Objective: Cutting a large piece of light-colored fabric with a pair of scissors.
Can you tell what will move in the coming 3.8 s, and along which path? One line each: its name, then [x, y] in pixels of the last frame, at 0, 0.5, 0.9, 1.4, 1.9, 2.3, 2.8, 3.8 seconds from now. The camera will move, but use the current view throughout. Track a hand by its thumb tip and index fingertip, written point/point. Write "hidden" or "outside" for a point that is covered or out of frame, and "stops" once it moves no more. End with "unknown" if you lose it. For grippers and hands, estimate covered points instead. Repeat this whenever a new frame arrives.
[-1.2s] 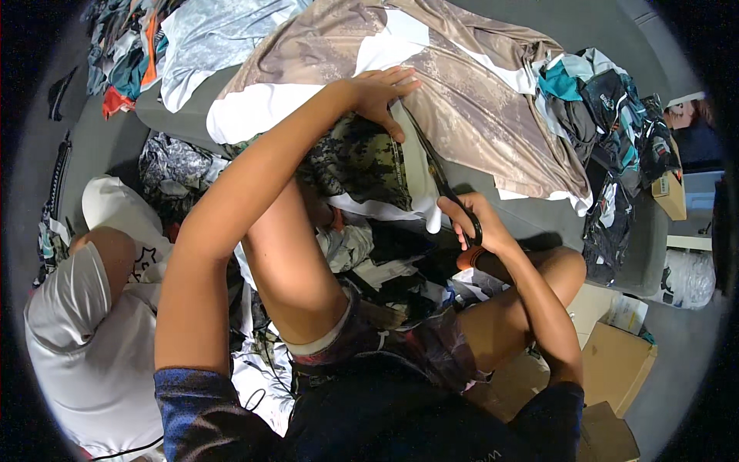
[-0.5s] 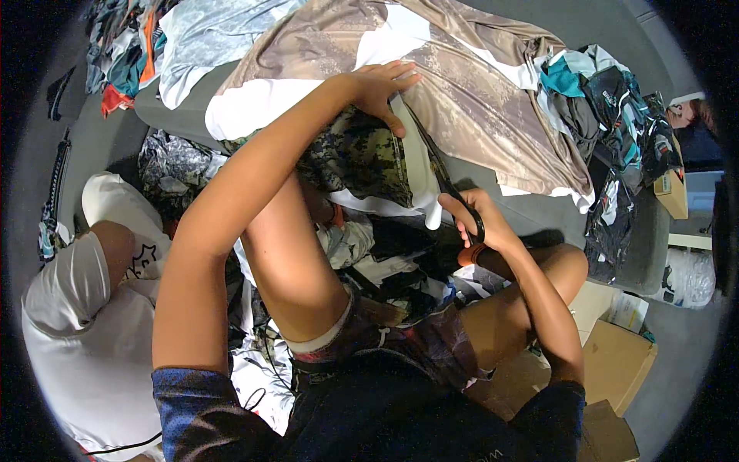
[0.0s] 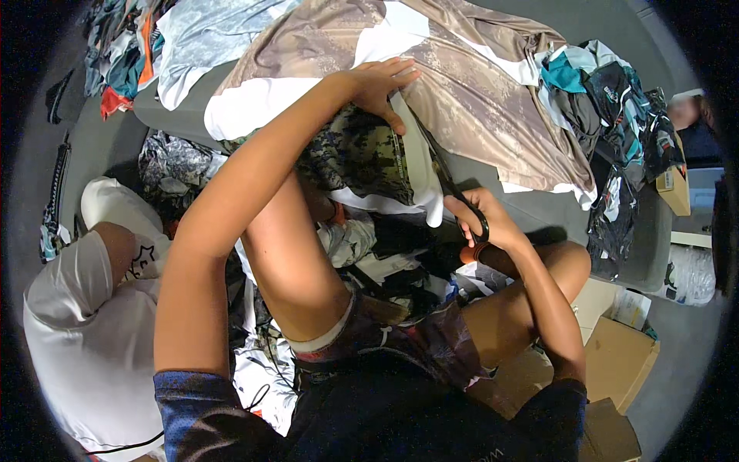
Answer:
black-handled scissors: [447, 180] [443, 169] [443, 169] [442, 171] [442, 172] [441, 171] [440, 171] [562, 151]
large beige patterned fabric with white edges: [430, 67] [430, 64] [430, 65] [434, 67] [434, 66] [434, 66] [434, 65] [461, 69]
right hand: [448, 201]/[465, 230] [444, 189]/[460, 220] [444, 186]/[461, 217] [439, 188]/[459, 220] [438, 189]/[458, 222] [437, 189]/[457, 222] [437, 192]/[459, 220] [545, 174]/[552, 191]

